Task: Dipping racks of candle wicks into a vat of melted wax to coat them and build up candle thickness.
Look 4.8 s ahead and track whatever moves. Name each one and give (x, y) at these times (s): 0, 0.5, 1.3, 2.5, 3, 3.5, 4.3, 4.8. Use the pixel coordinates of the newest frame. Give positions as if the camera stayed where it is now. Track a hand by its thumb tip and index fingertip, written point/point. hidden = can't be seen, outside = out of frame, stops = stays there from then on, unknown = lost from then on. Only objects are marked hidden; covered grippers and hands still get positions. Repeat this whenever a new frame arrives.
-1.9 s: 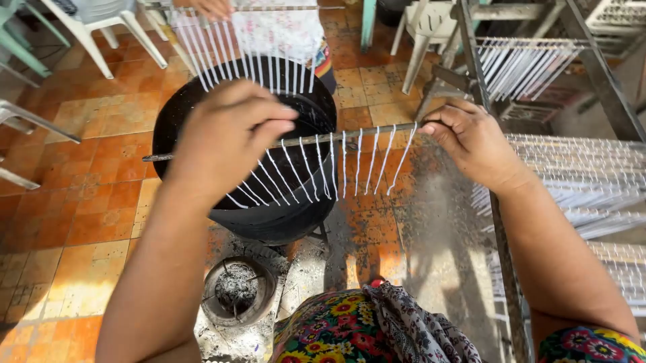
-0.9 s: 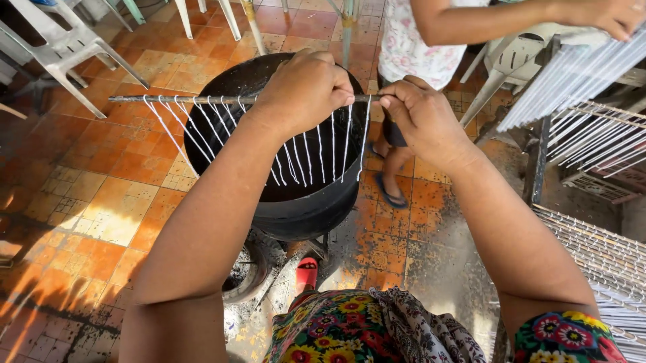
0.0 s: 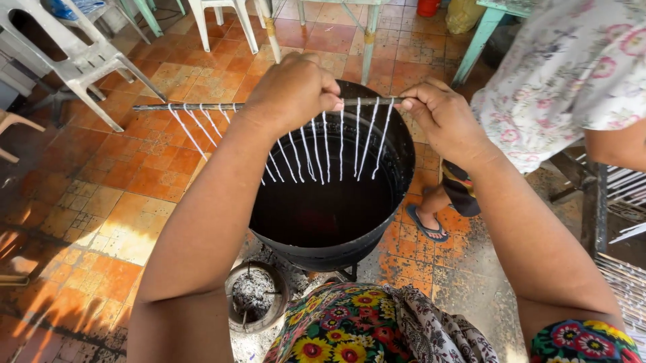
wooden rod with hanging white candle wicks: (293, 117) (286, 110) (327, 192) (320, 195) (323, 199) (321, 191) (313, 121) (297, 112)
left hand: (345, 109)/(337, 106) (258, 107)/(260, 94) (305, 193)/(304, 193) (306, 200)/(306, 198) (305, 205)/(306, 204) (307, 193)/(307, 193) (285, 124)/(282, 124) (264, 113)/(261, 96)
right hand: (406, 102)/(401, 103) (396, 96)/(390, 97) (414, 187)/(411, 208) unknown

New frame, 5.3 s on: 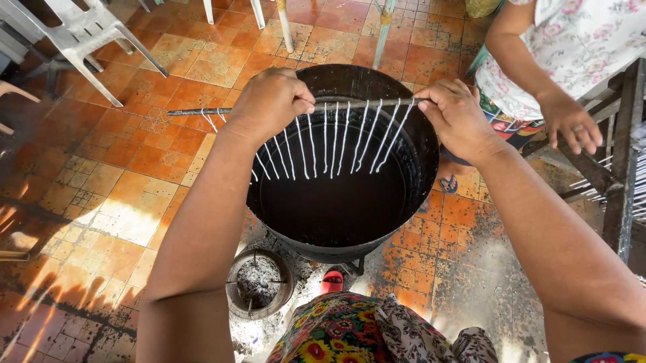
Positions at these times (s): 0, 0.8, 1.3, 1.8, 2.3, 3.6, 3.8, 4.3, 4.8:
wooden rod with hanging white candle wicks: (315, 115) (306, 129) (313, 135) (331, 174) (344, 193) (337, 186) (329, 185) (322, 162) (324, 155)
left hand: (313, 108)/(312, 107) (324, 116)/(321, 115) (303, 131)/(298, 116) (306, 178)/(305, 176) (323, 195)/(322, 192) (322, 182)/(321, 184) (317, 184)/(316, 183) (298, 159)/(296, 154) (294, 145)/(292, 151)
right hand: (423, 104)/(416, 102) (414, 113)/(408, 111) (419, 118)/(412, 116) (413, 168)/(407, 156) (392, 201)/(385, 180) (381, 200)/(377, 193) (383, 195)/(381, 188) (384, 158)/(384, 149) (384, 144)/(384, 136)

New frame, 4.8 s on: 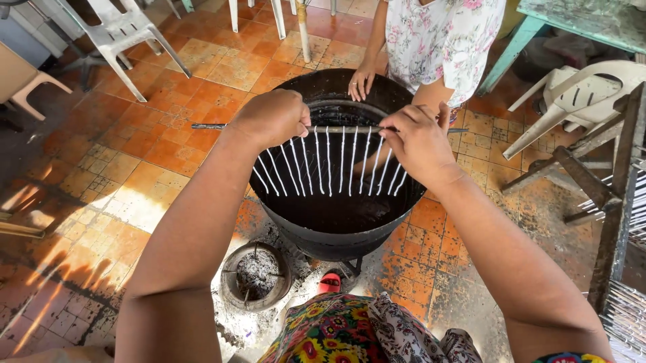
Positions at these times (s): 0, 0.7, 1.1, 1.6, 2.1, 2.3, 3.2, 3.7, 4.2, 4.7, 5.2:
wooden rod with hanging white candle wicks: (328, 139) (325, 139) (320, 138) (318, 138) (322, 138) (324, 138) (329, 137) (336, 139) (342, 174) (342, 185) (339, 186)
left hand: (301, 128)/(299, 133) (320, 125)/(320, 130) (286, 100)/(286, 101) (254, 119)/(256, 120) (247, 132)/(246, 127) (250, 134)/(248, 129) (283, 131)/(283, 128) (309, 137)/(307, 131) (314, 181)/(315, 178) (326, 179)/(323, 182) (325, 181)/(322, 180)
right hand: (383, 132)/(384, 125) (382, 129)/(383, 123) (384, 126)/(383, 125) (391, 123)/(392, 123) (396, 123)/(396, 116) (398, 121)/(398, 115) (396, 121)/(397, 122) (391, 128)/(391, 127) (403, 165)/(403, 154) (390, 189)/(384, 183) (393, 196)/(382, 189)

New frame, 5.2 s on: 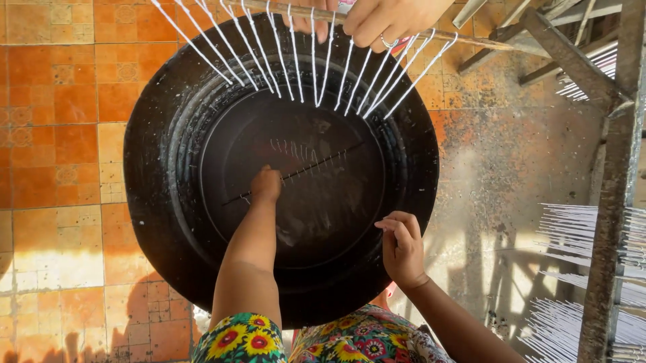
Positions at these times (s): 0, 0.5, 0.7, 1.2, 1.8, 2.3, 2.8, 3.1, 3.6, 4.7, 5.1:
wooden rod with hanging white candle wicks: (298, 173) (295, 178) (302, 186) (314, 230) (318, 288) (332, 329) (326, 339) (322, 343) (316, 333) (327, 326) (316, 258)
left hand: (278, 177)/(273, 172) (281, 180)/(278, 181) (278, 197)/(278, 195) (266, 234)/(262, 227) (263, 324)/(262, 307) (399, 351)/(396, 343) (395, 332)/(385, 329) (372, 335)/(365, 331) outside (284, 346)/(280, 336) (274, 265)/(271, 260)
right hand: (393, 225)/(378, 226) (396, 225)/(381, 227) (393, 223)/(385, 228) (406, 216)/(407, 215) (404, 233)/(405, 225) (416, 256)/(417, 246) (410, 280)/(413, 269) (408, 290)/(413, 279) (403, 293)/(406, 286) (400, 284)/(405, 273) (384, 241)/(379, 228)

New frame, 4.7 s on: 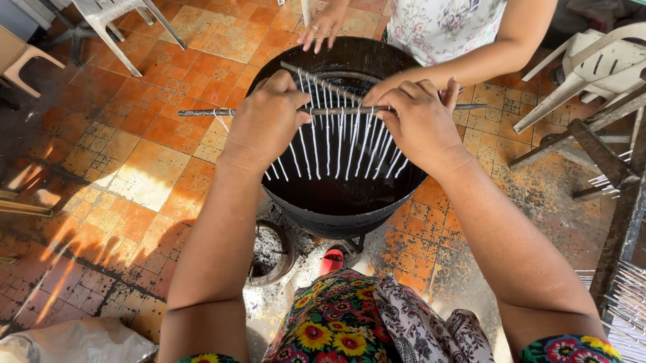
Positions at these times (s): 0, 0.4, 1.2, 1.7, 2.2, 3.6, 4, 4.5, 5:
wooden rod with hanging white candle wicks: (331, 120) (337, 125) (349, 164) (338, 161) (340, 168) (347, 116) (345, 118) (348, 118) (335, 122)
left hand: (306, 117)/(307, 107) (311, 123)/(311, 120) (329, 164)/(327, 164) (333, 158)/(332, 160) (331, 166)/(331, 168) (311, 111)/(307, 117) (311, 113)/(310, 113) (314, 107)/(309, 117) (310, 109)/(305, 118)
right hand: (379, 114)/(383, 107) (381, 126)/(380, 112) (370, 194)/(366, 198) (371, 194)/(367, 198) (373, 190)/(367, 195) (353, 217)/(357, 218) (353, 215)/(358, 218) (413, 180)/(413, 183) (440, 117)/(441, 111)

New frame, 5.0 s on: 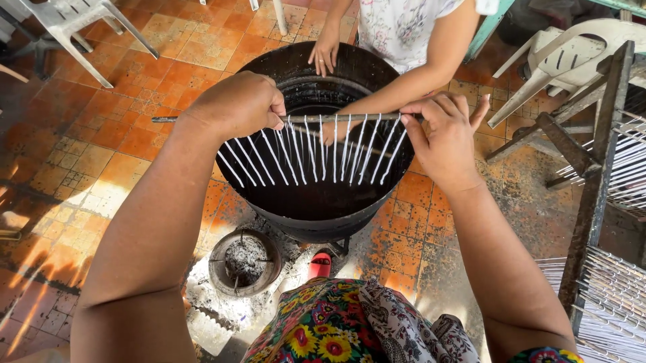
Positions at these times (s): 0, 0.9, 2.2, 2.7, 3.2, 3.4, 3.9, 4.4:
wooden rod with hanging white candle wicks: (303, 127) (320, 156) (322, 167) (315, 163) (305, 148) (299, 153) (298, 145) (385, 122)
left hand: (277, 114)/(272, 124) (295, 158)/(296, 157) (313, 163)/(311, 162) (303, 163)/(304, 161) (286, 144)/(287, 142) (281, 144)/(282, 141) (285, 140)/(280, 134) (367, 116)/(366, 103)
right hand: (405, 117)/(405, 110) (377, 174)/(376, 167) (355, 189)/(350, 193) (354, 197)/(348, 201) (389, 307)/(385, 305) (388, 338)/(386, 335) outside outside

